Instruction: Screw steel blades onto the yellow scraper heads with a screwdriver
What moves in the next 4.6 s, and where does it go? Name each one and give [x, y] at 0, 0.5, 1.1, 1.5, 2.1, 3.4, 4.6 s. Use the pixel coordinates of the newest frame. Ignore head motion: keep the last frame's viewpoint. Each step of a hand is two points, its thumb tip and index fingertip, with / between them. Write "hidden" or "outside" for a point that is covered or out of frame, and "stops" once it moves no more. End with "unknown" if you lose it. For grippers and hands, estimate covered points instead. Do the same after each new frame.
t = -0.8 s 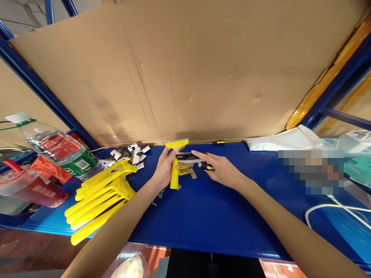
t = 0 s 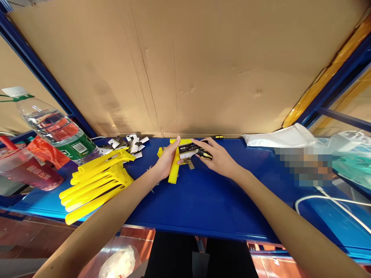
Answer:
yellow scraper with blade: [176, 161] [178, 163] [179, 164] [178, 164] [178, 163] [157, 140] [169, 140]
left hand: [185, 135]/[189, 146] [194, 148]/[187, 148] [195, 148]/[187, 149] [194, 149]/[187, 149] [195, 152]/[186, 147] [152, 121]/[156, 124] [166, 127]/[166, 126]
right hand: [199, 155]/[190, 139] [200, 154]/[194, 149] [200, 155]/[198, 152] [199, 155]/[198, 154] [199, 155]/[198, 154] [207, 157]/[195, 152] [201, 153]/[195, 153]

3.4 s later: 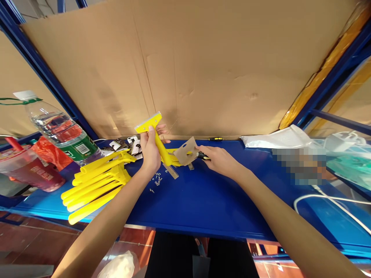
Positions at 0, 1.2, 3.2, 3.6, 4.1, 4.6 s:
yellow scraper with blade: [158, 141] [169, 141] hidden [189, 161] [163, 143] [165, 142]
black and yellow screwdriver: [202, 156] [200, 154] [218, 140] [228, 142] [216, 144] [202, 153]
black and white card sleeve: [187, 152] [184, 152] hidden [212, 125] [201, 148] [194, 159]
left hand: [153, 123]/[156, 126] [166, 128]/[167, 128] unknown
right hand: [206, 158]/[195, 153] [201, 154]/[195, 154] [208, 136]/[210, 135] [214, 129]/[220, 136] [208, 150]/[202, 143] [195, 155]/[198, 156]

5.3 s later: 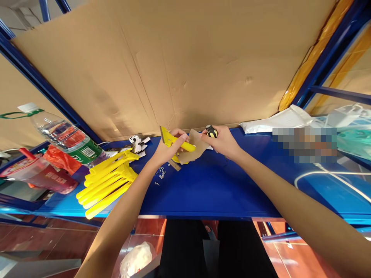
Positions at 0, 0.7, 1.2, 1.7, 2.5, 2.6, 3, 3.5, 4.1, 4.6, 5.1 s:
yellow scraper with blade: [177, 141] [175, 130] [190, 127] [185, 133] [171, 157] [171, 158] [181, 141] [185, 142] [193, 159] [194, 155] [219, 154]
black and yellow screwdriver: [211, 132] [205, 139] [209, 149] [208, 149] [196, 166] [196, 166] [204, 157] [205, 156] [212, 144] [215, 142] [225, 124]
black and white card sleeve: [193, 147] [187, 138] [186, 124] [184, 121] [158, 140] [159, 140] [167, 133] [175, 133] [188, 140] [192, 137] [211, 137]
left hand: [187, 134]/[187, 139] [179, 126]/[180, 128] [163, 120]/[183, 126] [183, 130]/[183, 131] [175, 132]/[174, 122] [175, 132]/[175, 121] [173, 134]/[180, 127] [174, 128]/[174, 127] [191, 137]/[189, 131] [186, 135]/[183, 129] [196, 141]/[191, 137]
right hand: [198, 135]/[203, 138] [191, 141]/[197, 148] [190, 139]/[190, 134] [186, 145]/[187, 131] [177, 178]/[181, 171] [178, 178]/[181, 171] [185, 152]/[191, 154] [183, 148]/[192, 150] [192, 135]/[201, 140] [196, 132]/[204, 134] [218, 127]/[221, 128]

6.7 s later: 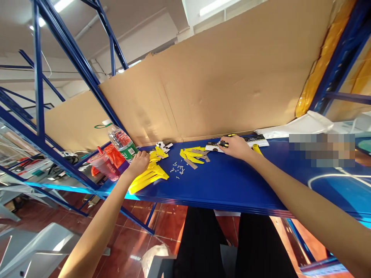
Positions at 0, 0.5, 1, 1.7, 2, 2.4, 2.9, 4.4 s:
black and yellow screwdriver: [222, 144] [219, 143] [218, 142] [218, 145] [217, 146] stops
yellow scraper handle: hidden [199, 129] [212, 140] [218, 150] [218, 152] stops
left hand: [146, 159]/[149, 157] [198, 129]/[203, 133] [212, 139]/[215, 137] [190, 151]/[194, 151] [201, 155]/[204, 153] [205, 154]/[203, 154] [202, 151]/[201, 154] [197, 155]/[192, 154]
right hand: [220, 145]/[220, 143] [211, 141]/[211, 141] [206, 140]/[211, 143] [210, 143]/[215, 144] [209, 145]/[213, 145] stops

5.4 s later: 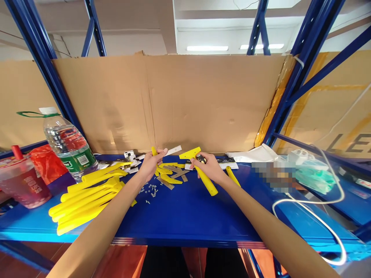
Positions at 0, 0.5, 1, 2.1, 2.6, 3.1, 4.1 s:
black and yellow screwdriver: [202, 160] [197, 162] [196, 161] [211, 187] [212, 190] [209, 186] [210, 192]
yellow scraper handle: [200, 171] [198, 176] [198, 175] [202, 179] [203, 179] [205, 175] [203, 182]
steel blade: [173, 151] [179, 157] [181, 153] [187, 161] [186, 161] [190, 154] [184, 164]
small yellow clamp plate: [155, 153] [164, 158] [160, 156] [168, 162] [168, 160] [168, 162] [176, 153]
left hand: [170, 150]/[163, 156] [181, 155]/[173, 163] [179, 153]/[174, 161] [188, 161]/[182, 167] [185, 159]/[181, 162] [172, 158]/[172, 155] [181, 156]/[175, 154]
right hand: [189, 160]/[192, 162] [183, 162]/[185, 163] [183, 163]/[185, 165] [184, 160]/[187, 168] [187, 160]/[188, 167] [190, 152]/[194, 160] [186, 162]/[187, 168]

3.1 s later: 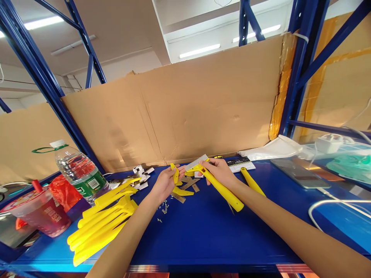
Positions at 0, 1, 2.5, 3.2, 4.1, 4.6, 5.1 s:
black and yellow screwdriver: [223, 196] [225, 202] [221, 202] [219, 203] [216, 203] [214, 199] [217, 202]
yellow scraper handle: [216, 184] [215, 191] [208, 189] [207, 192] [203, 197] stops
steel blade: [196, 162] [192, 173] hidden hidden [194, 171] [192, 167] [194, 170]
small yellow clamp plate: [175, 174] [180, 164] [190, 178] [192, 174] stops
left hand: [179, 168]/[178, 165] [186, 166]/[180, 164] [193, 173]/[191, 175] [191, 170]/[191, 172] [189, 167]/[191, 173] [188, 171]/[189, 167] [190, 175]/[188, 172]
right hand: [195, 160]/[201, 168] [193, 171]/[195, 178] [191, 168]/[194, 183] [188, 173]/[193, 180] [188, 172]/[193, 188] [189, 171]/[192, 185] [187, 173]/[192, 186]

